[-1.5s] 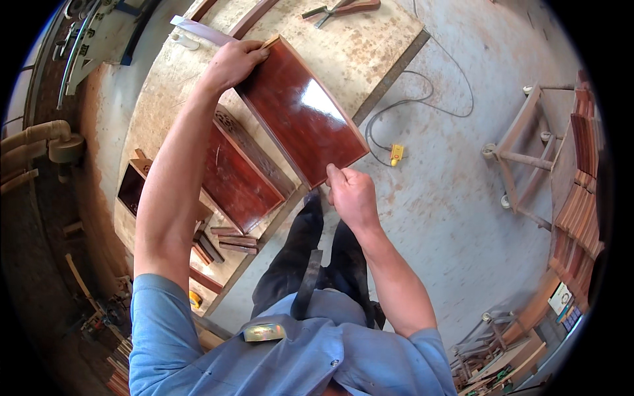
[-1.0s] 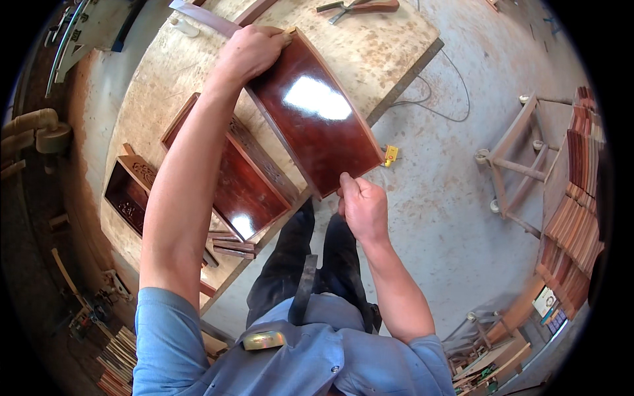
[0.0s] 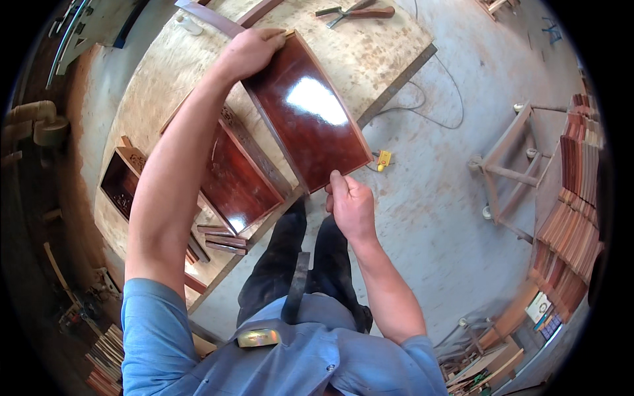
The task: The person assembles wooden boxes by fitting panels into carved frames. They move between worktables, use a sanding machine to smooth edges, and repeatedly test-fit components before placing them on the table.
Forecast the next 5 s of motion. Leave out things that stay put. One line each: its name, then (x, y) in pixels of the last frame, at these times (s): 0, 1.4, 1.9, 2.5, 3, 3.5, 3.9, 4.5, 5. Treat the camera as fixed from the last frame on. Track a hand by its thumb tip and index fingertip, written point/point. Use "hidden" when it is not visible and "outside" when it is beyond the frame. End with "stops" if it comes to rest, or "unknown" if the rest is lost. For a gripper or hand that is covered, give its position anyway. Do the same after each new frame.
glossy wooden box with fitted bottom: (307, 112) (326, 113) (361, 138) (362, 166) (268, 198) (272, 265) (268, 193) (362, 152) (328, 113)
left hand: (279, 31)/(278, 30) (248, 60)/(258, 55) (261, 79)/(276, 68) (258, 105)/(274, 96) (248, 115)/(280, 109) (249, 124)/(281, 108) (283, 140)/(304, 124) (239, 91)/(255, 97) (249, 61)/(244, 61)
right hand: (335, 173)/(330, 193) (388, 175)/(395, 143) (441, 228)/(461, 164) (457, 249)/(473, 180) outside/(499, 335) unknown

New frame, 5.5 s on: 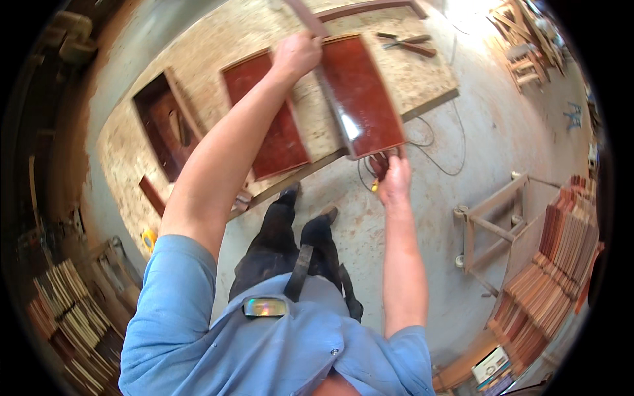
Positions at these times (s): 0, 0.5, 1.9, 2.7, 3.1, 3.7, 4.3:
glossy wooden box with fitted bottom: (359, 96) (343, 90) stops
left hand: (320, 38)/(312, 36) (129, 191)/(130, 182) (276, 333)/(284, 333) (273, 372)/(276, 369) (285, 360)/(289, 359) (239, 393)/(239, 393) (207, 385)/(206, 385)
right hand: (391, 152)/(393, 139) (341, 222)/(337, 221) (275, 269)/(278, 266) (209, 326)/(212, 321) (186, 359)/(188, 356) (158, 379)/(156, 375) (130, 361)/(127, 355)

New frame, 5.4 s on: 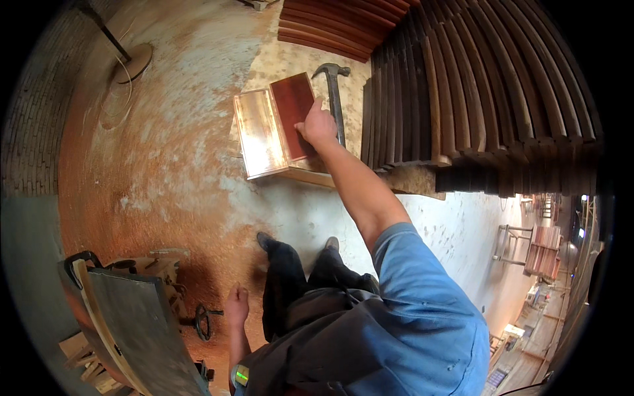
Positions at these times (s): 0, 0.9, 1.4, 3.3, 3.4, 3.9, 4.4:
wide red-brown wooden panel: (296, 115) (437, 289) (488, 247) (528, 171) (528, 170) (526, 167) (527, 162)
left hand: (244, 290)/(239, 285) (434, 282)/(434, 279) (480, 230)/(477, 230) (518, 137)/(519, 133) (519, 140)/(519, 135) (525, 126)/(520, 126) (520, 119)/(518, 120)
right hand: (299, 125)/(318, 105) (429, 288)/(427, 285) (490, 257)/(487, 251) (531, 181)/(528, 181) (532, 181)/(529, 180) (530, 178)/(527, 178) (531, 173)/(528, 172)

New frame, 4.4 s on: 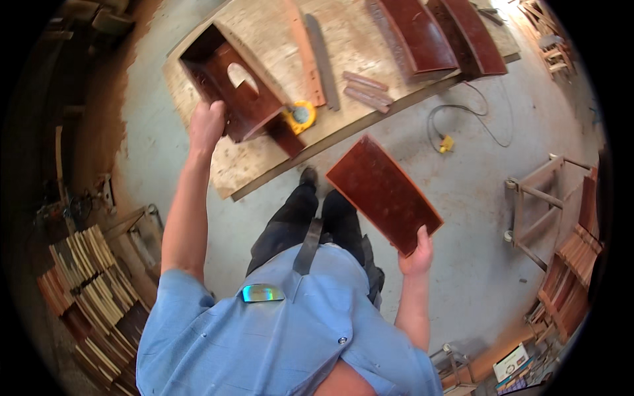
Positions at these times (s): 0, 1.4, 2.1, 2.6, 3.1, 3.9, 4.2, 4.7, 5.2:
carved wooden box frame with oval slot: (232, 82) (220, 160) (222, 159) (222, 158) (221, 158) (227, 139) (223, 140) (223, 138) (228, 140)
wide red-brown wooden panel: (383, 194) (290, 225) (289, 224) (289, 223) (284, 218) (264, 197) (257, 191) (251, 179) (250, 179)
left hand: (218, 104)/(223, 115) (212, 182)/(214, 170) (212, 182)/(214, 170) (212, 182)/(214, 170) (211, 183)/(213, 171) (200, 116)/(194, 101) (200, 118)/(195, 106) stops
right hand: (425, 225)/(420, 210) (315, 260)/(317, 245) (315, 257)/(317, 242) (315, 257)/(316, 242) (311, 250)/(312, 235) (291, 227)/(291, 215) (286, 218)/(288, 204) (281, 205)/(280, 194) (281, 204)/(282, 192)

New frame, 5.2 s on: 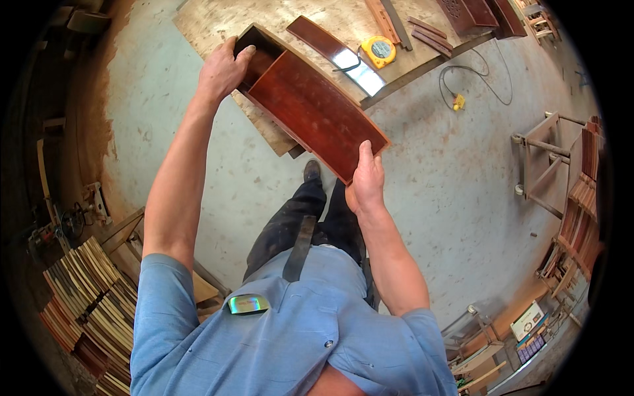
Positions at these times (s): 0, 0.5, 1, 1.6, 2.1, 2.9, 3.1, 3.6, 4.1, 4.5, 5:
carved wooden box frame with oval slot: (277, 77) (281, 87) (287, 87) (290, 85) (283, 90) (290, 81) stops
wide red-brown wooden panel: (319, 116) (305, 106) (307, 107) (321, 119) (415, 217) (382, 165) (381, 165) (383, 160) (382, 157) (382, 156) (376, 149)
left hand: (252, 47)/(235, 40) (250, 49)/(234, 39) (241, 42)/(233, 39) (243, 40)/(235, 45) (243, 47)/(230, 38) (370, 167)/(379, 158) (368, 170)/(380, 166) (368, 168)/(375, 163) (365, 164)/(373, 164) (365, 164)/(374, 165) (356, 175)/(360, 179)
right hand: (369, 140)/(359, 132) (360, 131)/(349, 124) (350, 135)/(335, 134) (360, 154)/(350, 149) (440, 242)/(438, 232) (415, 207)/(408, 189) (418, 201)/(413, 183) (422, 195)/(416, 177) (423, 186)/(418, 170) (422, 186)/(416, 171) (419, 180)/(416, 165)

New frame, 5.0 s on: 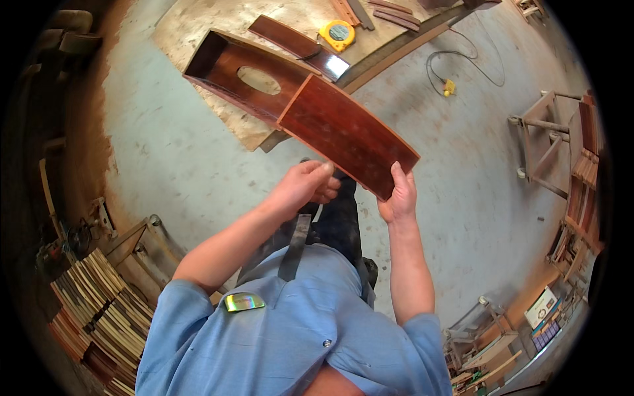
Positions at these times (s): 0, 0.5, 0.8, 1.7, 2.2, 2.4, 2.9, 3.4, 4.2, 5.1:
carved wooden box frame with oval slot: (252, 78) (257, 79) (255, 82) (261, 87) (266, 90) stops
wide red-brown wooden panel: (348, 136) (346, 138) (329, 126) (292, 105) (273, 100) (270, 96) (269, 90) (266, 91) stops
left hand: (326, 163)/(333, 168) (198, 52)/(190, 47) (200, 53)/(196, 51) (216, 48)/(204, 52) (226, 54)/(209, 56) (230, 62)/(210, 58) (230, 62)/(211, 61) (227, 61)/(210, 62) (221, 57)/(218, 59) (215, 55)/(212, 59)
right hand: (397, 162)/(393, 148) (394, 165)/(390, 148) (378, 150)/(375, 136) (384, 114)/(354, 105) (350, 96)/(329, 95) (344, 93)/(327, 92) (348, 90)/(330, 84) (347, 83)/(330, 78) (302, 128)/(313, 146) (297, 123)/(308, 142)

